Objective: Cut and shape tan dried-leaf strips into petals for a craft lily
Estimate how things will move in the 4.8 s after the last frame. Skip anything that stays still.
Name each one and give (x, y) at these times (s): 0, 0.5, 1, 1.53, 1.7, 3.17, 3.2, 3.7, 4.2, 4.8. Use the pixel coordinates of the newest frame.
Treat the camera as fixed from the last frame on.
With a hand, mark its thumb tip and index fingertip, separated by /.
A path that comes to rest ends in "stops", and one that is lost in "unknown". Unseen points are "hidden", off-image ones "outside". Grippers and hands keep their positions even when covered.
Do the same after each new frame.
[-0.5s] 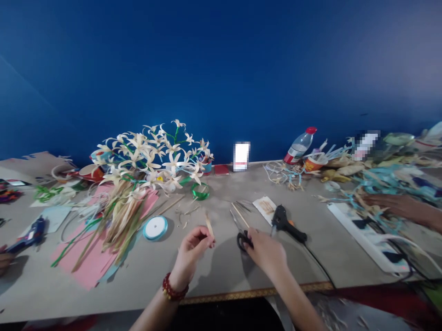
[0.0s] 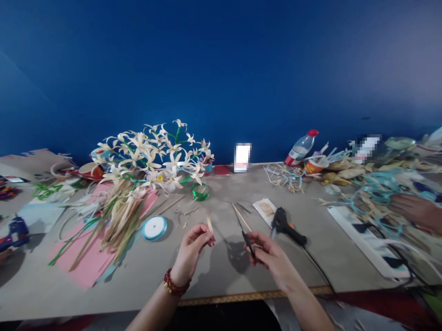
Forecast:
tan dried-leaf strip: (210, 227) (218, 232) (204, 221) (208, 226) (209, 226) (220, 224) stops
black-handled scissors: (244, 237) (230, 234) (235, 245) (227, 250) (228, 251) (236, 256) stops
left hand: (212, 232)/(210, 237) (219, 238)/(218, 243) (212, 227)/(210, 233) (214, 227)/(214, 234) (214, 227)/(214, 233) (226, 234)/(226, 247) stops
right hand: (248, 245)/(246, 238) (221, 246)/(231, 239) (237, 253)/(233, 252) (228, 264)/(228, 258) (228, 264)/(229, 260) (241, 270)/(241, 271) (241, 270)/(241, 271) (234, 269)/(241, 267) stops

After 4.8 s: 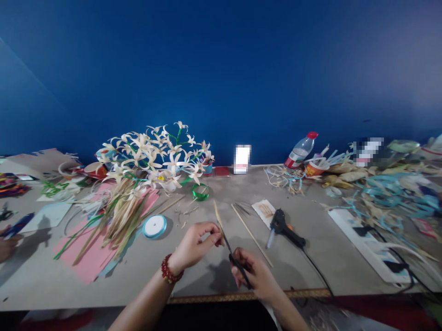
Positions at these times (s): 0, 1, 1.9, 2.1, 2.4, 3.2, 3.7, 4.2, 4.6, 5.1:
tan dried-leaf strip: (219, 222) (222, 241) (220, 232) (223, 239) (224, 241) (212, 228) (213, 228) (215, 230) (215, 233) (217, 233)
black-handled scissors: (231, 253) (238, 236) (245, 229) (246, 229) (246, 230) (230, 252) (232, 254) (235, 248) (230, 253) (230, 253)
left hand: (221, 233)/(221, 246) (217, 241)/(218, 245) (220, 233)/(219, 235) (220, 232)/(219, 236) (223, 235)/(221, 242) (216, 229)/(217, 236) (216, 230)/(216, 236) (216, 228)/(219, 239) (219, 236)/(217, 247) (220, 237)/(218, 248)
right hand: (230, 265)/(238, 267) (230, 247)/(235, 241) (228, 238)/(233, 232) (230, 239)/(235, 232) (229, 239)/(234, 232) (233, 267)/(235, 266) (232, 267)/(238, 265) (232, 259)/(240, 260) (229, 268)/(238, 265) (228, 267)/(239, 263)

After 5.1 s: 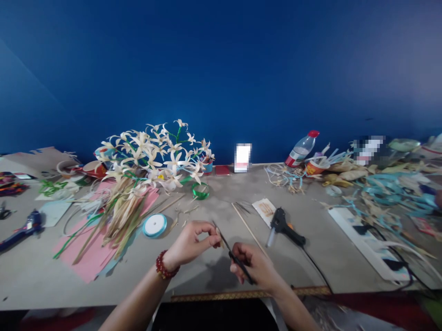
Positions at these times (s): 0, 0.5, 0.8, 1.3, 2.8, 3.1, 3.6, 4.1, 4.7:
tan dried-leaf strip: (218, 233) (219, 238) (222, 240) (217, 243) (211, 225) stops
black-handled scissors: (231, 252) (236, 242) (235, 231) (235, 230) (228, 250) stops
left hand: (221, 236)/(219, 248) (220, 238)/(218, 248) (217, 249)/(220, 253) (214, 244)/(214, 247) (213, 228)/(213, 235) (214, 228)/(214, 234) (212, 226)/(211, 233) stops
right hand: (229, 266)/(239, 262) (230, 253)/(241, 254) (222, 242)/(229, 233) (221, 243)/(227, 233) (224, 266)/(236, 260) (224, 267)/(237, 260) (231, 263)/(234, 261) (226, 261)/(233, 261) (226, 262)/(232, 261)

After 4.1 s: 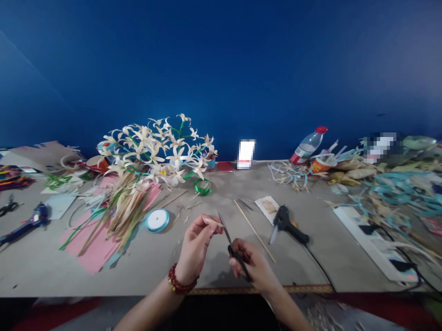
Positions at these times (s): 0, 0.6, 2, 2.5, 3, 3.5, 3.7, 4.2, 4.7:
tan dried-leaf strip: (213, 222) (213, 222) (220, 230) (220, 230) (218, 230) (215, 228) (214, 229) (222, 238) (223, 241)
black-handled scissors: (231, 246) (231, 246) (236, 251) (236, 250) (235, 246) (235, 236) (231, 238) (227, 248) (227, 248)
left hand: (215, 223)/(214, 228) (215, 222)/(214, 227) (223, 232)/(222, 241) (223, 230)/(220, 241) (221, 229)/(222, 239) (217, 225)/(215, 235) (217, 227)/(215, 236) (221, 233)/(220, 244) (222, 237)/(219, 248)
right hand: (229, 258)/(236, 257) (229, 258)/(235, 258) (232, 268)/(244, 261) (231, 266)/(245, 259) (231, 258)/(245, 257) (235, 243)/(243, 244) (235, 249)/(241, 244) (224, 242)/(226, 245) (225, 241)/(227, 244)

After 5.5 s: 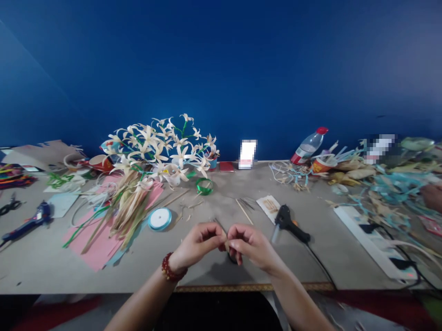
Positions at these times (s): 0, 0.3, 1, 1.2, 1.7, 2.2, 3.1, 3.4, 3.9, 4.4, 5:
tan dried-leaf strip: (227, 245) (225, 241) (224, 234) (223, 234) (224, 232) (227, 234) (228, 234) (228, 235) (231, 235) (231, 237) (226, 233)
left hand: (228, 236)/(223, 246) (224, 234)/(221, 244) (221, 234)/(220, 239) (219, 233)/(219, 238) (221, 234)/(224, 238) (222, 235)/(226, 236) (218, 228)/(221, 228) (219, 230)/(220, 234) (225, 230)/(228, 235) (223, 232)/(226, 236) (216, 225)/(219, 227)
right hand: (229, 244)/(231, 243) (232, 240)/(227, 234) (227, 236)/(226, 236) (228, 235)/(228, 238) (227, 234)/(228, 239) (232, 236)/(232, 241) (236, 236)/(236, 240) (237, 233)/(237, 239) stops

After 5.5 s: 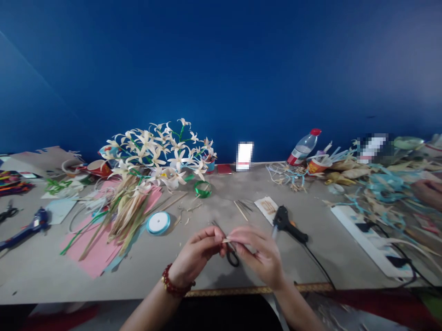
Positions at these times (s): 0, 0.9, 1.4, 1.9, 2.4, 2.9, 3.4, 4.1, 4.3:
left hand: (222, 236)/(222, 245) (226, 244)/(222, 248) (229, 242)/(226, 247) (228, 237)/(227, 241) (221, 240)/(220, 243) (225, 236)/(223, 241) stops
right hand: (237, 243)/(228, 243) (226, 243)/(232, 247) (231, 240)/(234, 244) (233, 235)/(235, 240) (233, 235)/(234, 241) (230, 238)/(232, 244) (230, 238)/(234, 244) (229, 243)/(233, 246) (229, 242)/(233, 245)

